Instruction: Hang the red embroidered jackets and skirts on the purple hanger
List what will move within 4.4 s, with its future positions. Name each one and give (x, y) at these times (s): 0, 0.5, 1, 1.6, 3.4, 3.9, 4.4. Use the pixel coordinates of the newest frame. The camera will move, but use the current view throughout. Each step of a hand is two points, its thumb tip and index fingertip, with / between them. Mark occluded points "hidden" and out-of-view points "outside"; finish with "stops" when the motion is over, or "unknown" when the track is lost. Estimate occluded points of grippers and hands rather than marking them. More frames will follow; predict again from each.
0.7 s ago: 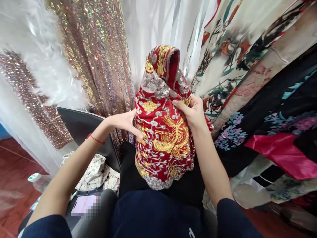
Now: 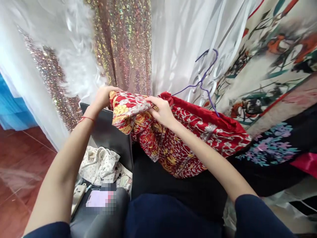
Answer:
red jacket with gold embroidery: (136, 122) (106, 121) (111, 121) (106, 120) stops
left hand: (120, 96)/(121, 95) (80, 117)/(90, 111) (92, 135)/(100, 123) (167, 95)/(167, 96) (169, 109)/(169, 106) (167, 113)/(170, 106) (159, 117)/(170, 105)
right hand: (148, 107)/(140, 102) (110, 139)/(107, 139) (122, 154)/(112, 147) (166, 129)/(164, 128) (244, 137)/(240, 146) (174, 116)/(175, 123) (193, 114)/(191, 125)

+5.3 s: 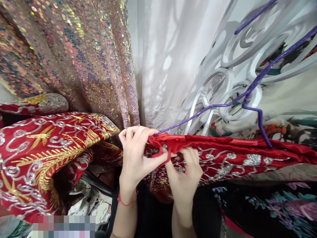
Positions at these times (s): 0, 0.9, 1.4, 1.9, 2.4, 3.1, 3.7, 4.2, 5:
red skirt with silver embroidery: (211, 162) (206, 162) (206, 157) (197, 161) (203, 163) (195, 187) outside outside (109, 131)
left hand: (164, 146)/(159, 135) (165, 130)/(162, 137) (164, 123)/(161, 129) (136, 123)/(136, 115) (130, 120)/(130, 119) (141, 142)/(145, 133) (185, 218)/(170, 179) (189, 191)/(173, 206) unknown
right hand: (169, 152)/(171, 151) (156, 160)/(153, 166) (152, 159)/(151, 168) (221, 174)/(225, 166) (281, 165)/(276, 157) (272, 210)/(267, 204) outside unknown

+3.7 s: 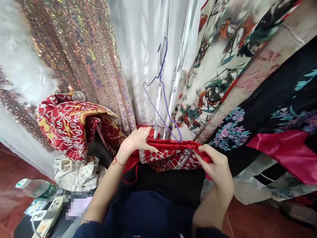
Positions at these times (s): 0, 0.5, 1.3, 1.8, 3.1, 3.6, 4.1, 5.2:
red skirt with silver embroidery: (167, 153) (156, 154) (110, 112) (78, 107) (48, 137) (4, 139) (101, 99) (151, 136)
left hand: (155, 148)/(149, 135) (146, 119)/(140, 128) unknown
right hand: (197, 152)/(197, 153) (184, 196)/(179, 153) (121, 138)/(128, 124) (122, 101)/(114, 89) (73, 139)/(61, 121) outside (129, 75)/(130, 65) (170, 147)/(168, 149)

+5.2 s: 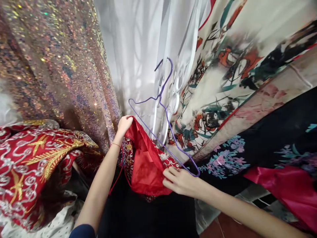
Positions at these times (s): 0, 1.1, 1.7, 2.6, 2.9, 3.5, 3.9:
red skirt with silver embroidery: (146, 164) (162, 162) (163, 156) (159, 155) (157, 153) (154, 153) (147, 147)
left hand: (131, 120)/(132, 122) (133, 121)/(131, 128) (130, 129)/(129, 135) (131, 133)/(131, 139) (131, 140)/(129, 134) (118, 130)/(117, 134) unknown
right hand: (169, 180)/(168, 182) (212, 165)/(207, 170) (210, 151)/(205, 152) (181, 124)/(178, 126) (179, 129)/(178, 129) stops

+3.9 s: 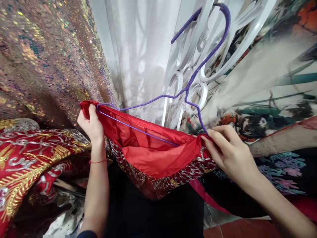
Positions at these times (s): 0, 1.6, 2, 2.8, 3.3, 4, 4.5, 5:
red skirt with silver embroidery: (154, 159) (166, 152) (162, 155) (154, 157) (155, 151) (171, 146) (169, 149) (170, 155)
right hand: (204, 139)/(201, 137) (246, 138)/(248, 132) (197, 150)/(193, 147) (140, 112)/(134, 114) (136, 110)/(132, 108) (134, 153)/(134, 153) (129, 157)/(132, 160) (128, 161)/(131, 163)

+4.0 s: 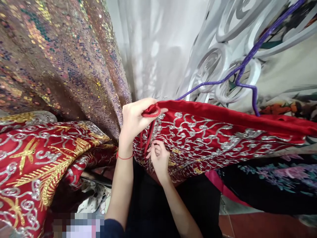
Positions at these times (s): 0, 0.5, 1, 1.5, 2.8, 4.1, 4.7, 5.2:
red skirt with silver embroidery: (196, 139) (195, 142) (197, 149) (213, 158) (203, 166) (192, 174) (193, 185) (192, 162)
left hand: (164, 108)/(157, 111) (162, 111)/(157, 114) (162, 114)/(158, 117) (169, 124)/(162, 112) (151, 168)/(153, 169) (131, 107)/(124, 116) (135, 129)/(134, 125) (156, 125)/(152, 122)
right hand: (151, 145)/(151, 145) (146, 148)/(148, 151) (147, 153)/(149, 155) (155, 164)/(154, 163) (152, 150)/(150, 154) outside/(300, 133) (256, 159)/(247, 152) (149, 137)/(150, 134)

